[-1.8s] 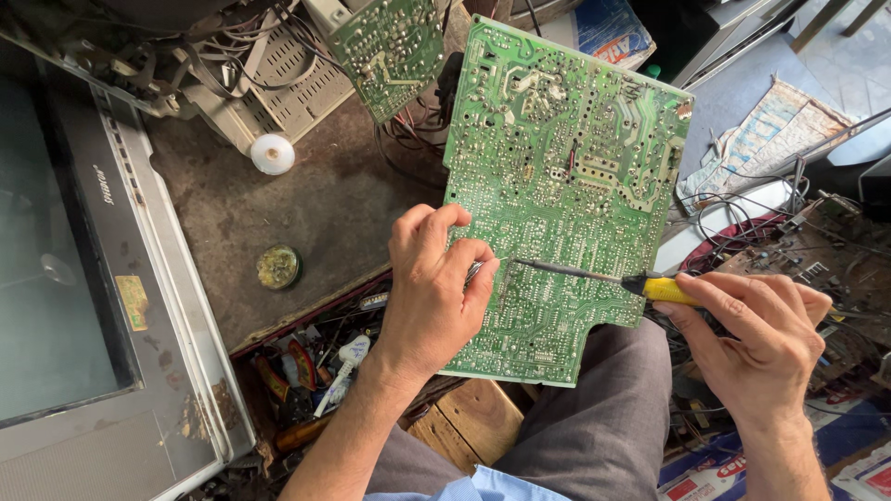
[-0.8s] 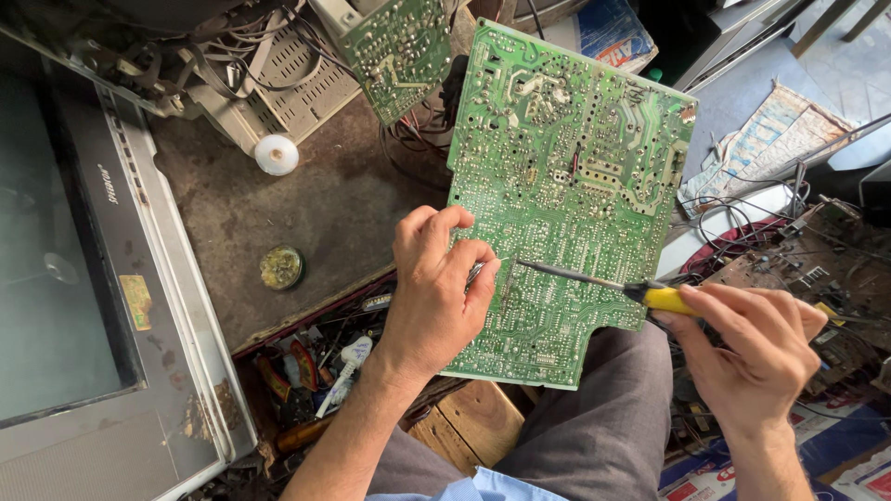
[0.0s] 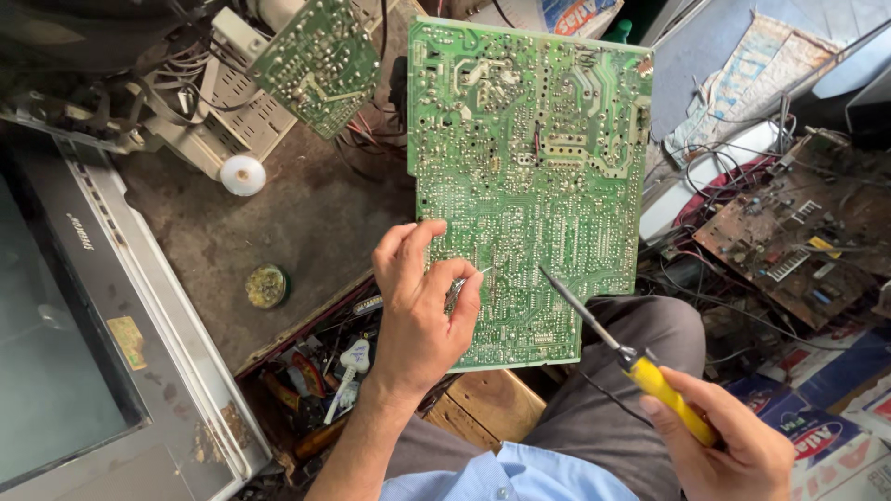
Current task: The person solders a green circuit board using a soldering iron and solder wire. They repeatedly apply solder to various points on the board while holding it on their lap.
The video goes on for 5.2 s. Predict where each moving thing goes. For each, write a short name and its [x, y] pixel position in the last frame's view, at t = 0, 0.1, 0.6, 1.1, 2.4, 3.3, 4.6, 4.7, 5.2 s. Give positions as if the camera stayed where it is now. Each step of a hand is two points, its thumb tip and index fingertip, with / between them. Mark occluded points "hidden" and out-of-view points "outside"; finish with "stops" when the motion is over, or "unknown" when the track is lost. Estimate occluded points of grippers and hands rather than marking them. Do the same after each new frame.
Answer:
yellow-handled soldering iron: [633, 363] [628, 370] [616, 359] [606, 350] [600, 352] [596, 353] stops
right hand: [651, 399]/[673, 368] [646, 405]/[666, 375] [641, 399]/[653, 358] [626, 383]/[640, 345] [616, 387]/[631, 347] [615, 393]/[625, 352] stops

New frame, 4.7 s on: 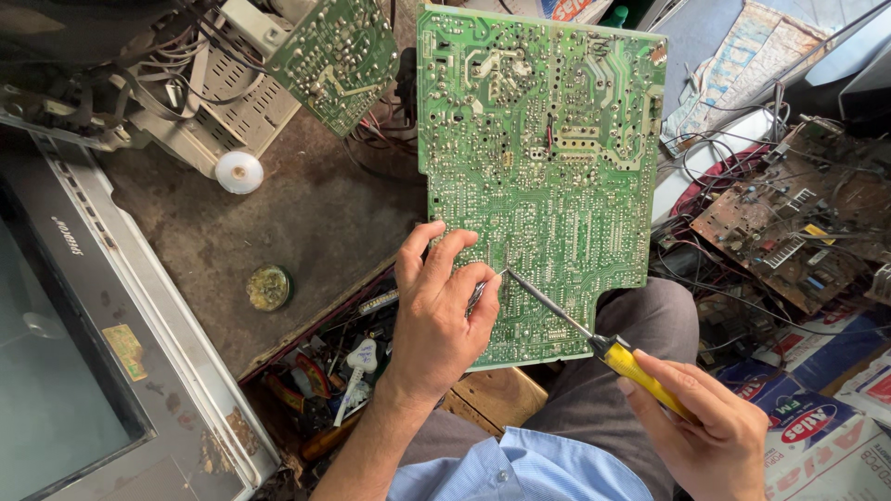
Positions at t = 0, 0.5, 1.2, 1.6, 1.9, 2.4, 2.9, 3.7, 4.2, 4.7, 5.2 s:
yellow-handled soldering iron: [610, 351] [607, 352] [614, 353] [609, 351] [605, 352] [620, 349] [608, 351] [617, 351] [607, 351] [603, 353] [664, 353]
coil of solder wire: [476, 294] [476, 292] [476, 293] [476, 292] [476, 291] [471, 296] [476, 293] [472, 295] [475, 292] [475, 291] [465, 308]
right hand: [629, 386]/[641, 349] [629, 390]/[641, 349] [637, 390]/[650, 351] [630, 389]/[643, 348] [628, 389]/[639, 350] [642, 388]/[658, 350] [629, 389]/[642, 349] [639, 389]/[654, 351] [628, 388]/[642, 349] [624, 389]/[636, 351] [660, 394]/[674, 354]

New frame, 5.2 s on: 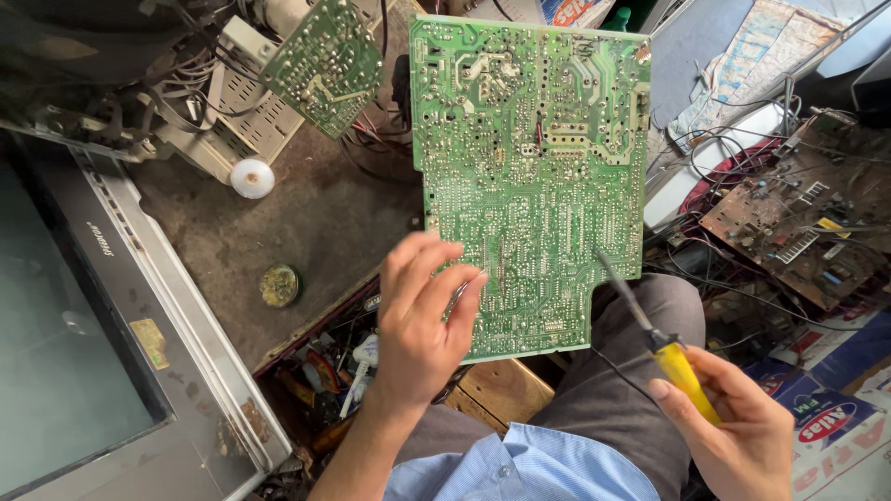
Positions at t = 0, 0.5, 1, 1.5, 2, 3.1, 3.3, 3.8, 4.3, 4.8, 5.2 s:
yellow-handled soldering iron: [663, 347] [652, 335] [678, 338] [677, 333] [644, 360] [618, 360] [615, 358] [613, 356] [690, 304] [653, 299] [631, 338]
coil of solder wire: [457, 298] [563, 418] [596, 411] [456, 378] [436, 330] [460, 320] [460, 322] [461, 323] [457, 323] stops
left hand: [483, 283]/[474, 276] [602, 432]/[589, 407] [621, 417]/[614, 404] [481, 346]/[475, 346] [465, 306]/[455, 303] [477, 308]/[469, 305] stops
right hand: [659, 387]/[673, 347] [604, 409]/[612, 369] [618, 414]/[636, 372] [662, 385]/[679, 345] [671, 391]/[689, 364] [637, 388]/[658, 359] [635, 389]/[653, 357] [633, 386]/[651, 354] [713, 321]/[739, 299] [684, 323]/[699, 293] [665, 373]/[671, 335]

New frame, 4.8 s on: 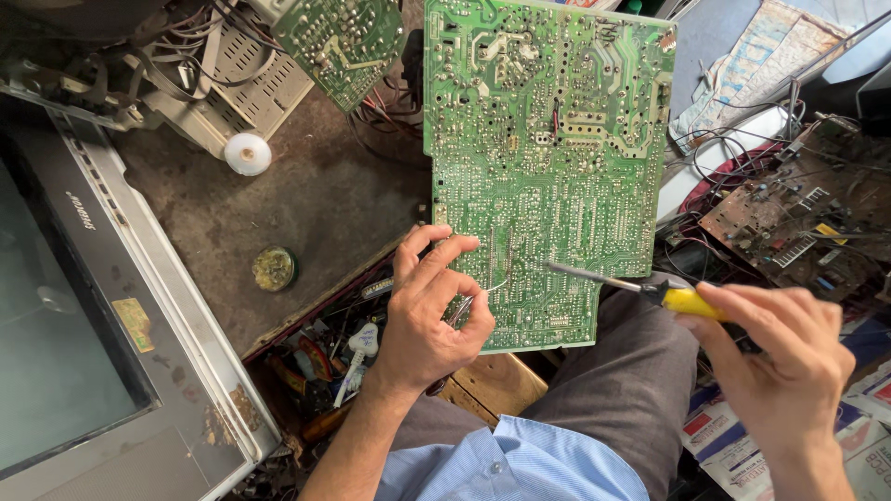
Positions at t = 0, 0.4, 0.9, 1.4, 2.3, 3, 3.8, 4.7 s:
yellow-handled soldering iron: [663, 295] [638, 334] [631, 329] [633, 324] [644, 319] [621, 367] stops
right hand: [694, 320]/[712, 290] [671, 370]/[679, 332] [667, 362]/[672, 327] [667, 355]/[670, 319] [686, 353]/[686, 317] [646, 407]/[656, 370] [639, 403]/[650, 364] [641, 399]/[647, 361]

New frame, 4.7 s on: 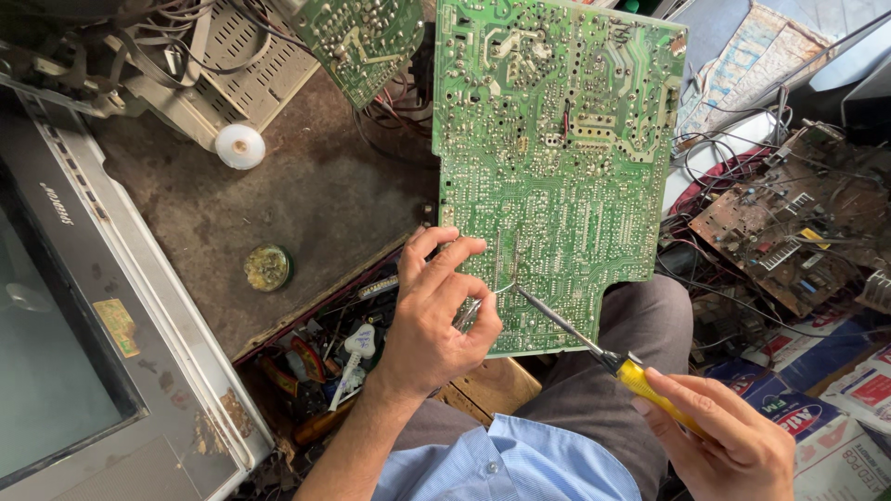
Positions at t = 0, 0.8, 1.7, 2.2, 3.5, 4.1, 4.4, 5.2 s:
yellow-handled soldering iron: [621, 367] [619, 371] [616, 369] [614, 372] [699, 277] [652, 280] [647, 280] [683, 321]
right hand: [644, 406]/[651, 368] [643, 411]/[652, 373] [637, 410]/[646, 370] [637, 414]/[648, 377] [733, 294]/[748, 276] [671, 297]/[689, 266] [667, 295]/[684, 264] [718, 353]/[736, 314]

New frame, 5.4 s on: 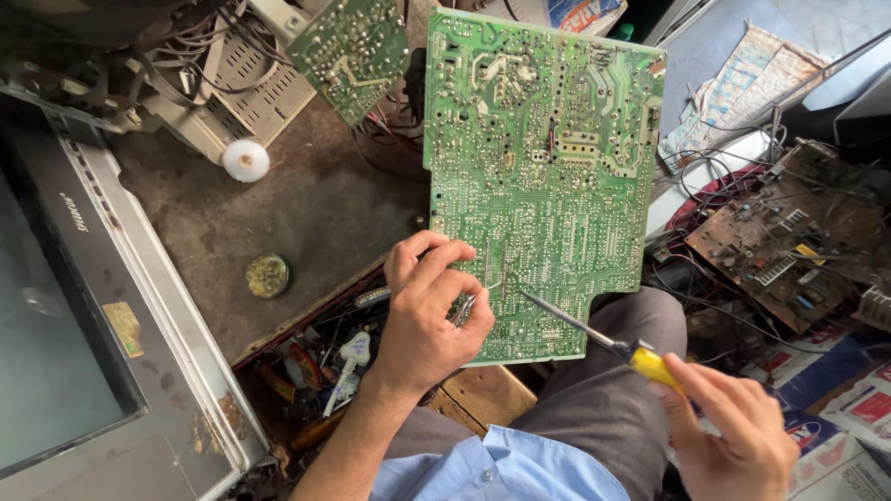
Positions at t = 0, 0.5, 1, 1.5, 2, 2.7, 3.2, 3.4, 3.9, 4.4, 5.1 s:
yellow-handled soldering iron: [632, 355] [615, 353] [613, 351] [629, 345] [699, 343] [698, 330] [695, 311] [696, 323] [633, 351] [636, 340] [615, 321]
coil of solder wire: [461, 308] [468, 308] [468, 308] [456, 312] [359, 229] stops
white spool of desoldering wick: [245, 160] [245, 160] [245, 160] [245, 160] [245, 160] [187, 178] [150, 316] [171, 303] [385, 356] [492, 411] hidden
left hand: [483, 293]/[473, 294] [480, 294]/[473, 297] [481, 293]/[472, 297] [477, 297]/[467, 297] [303, 209]/[263, 192] [198, 161]/[138, 160] [182, 294]/[141, 276] [195, 290]/[159, 266] [376, 366]/[379, 331] [463, 368]/[483, 404] [542, 405]/[538, 394]
right hand: [660, 385]/[676, 351] [638, 381]/[656, 352] [641, 382]/[653, 350] [665, 383]/[677, 350] [713, 381]/[738, 367] [708, 357]/[724, 353] [692, 343]/[709, 336] [690, 343]/[710, 331] [599, 411]/[610, 377] [578, 414]/[605, 368] [564, 386]/[585, 351]

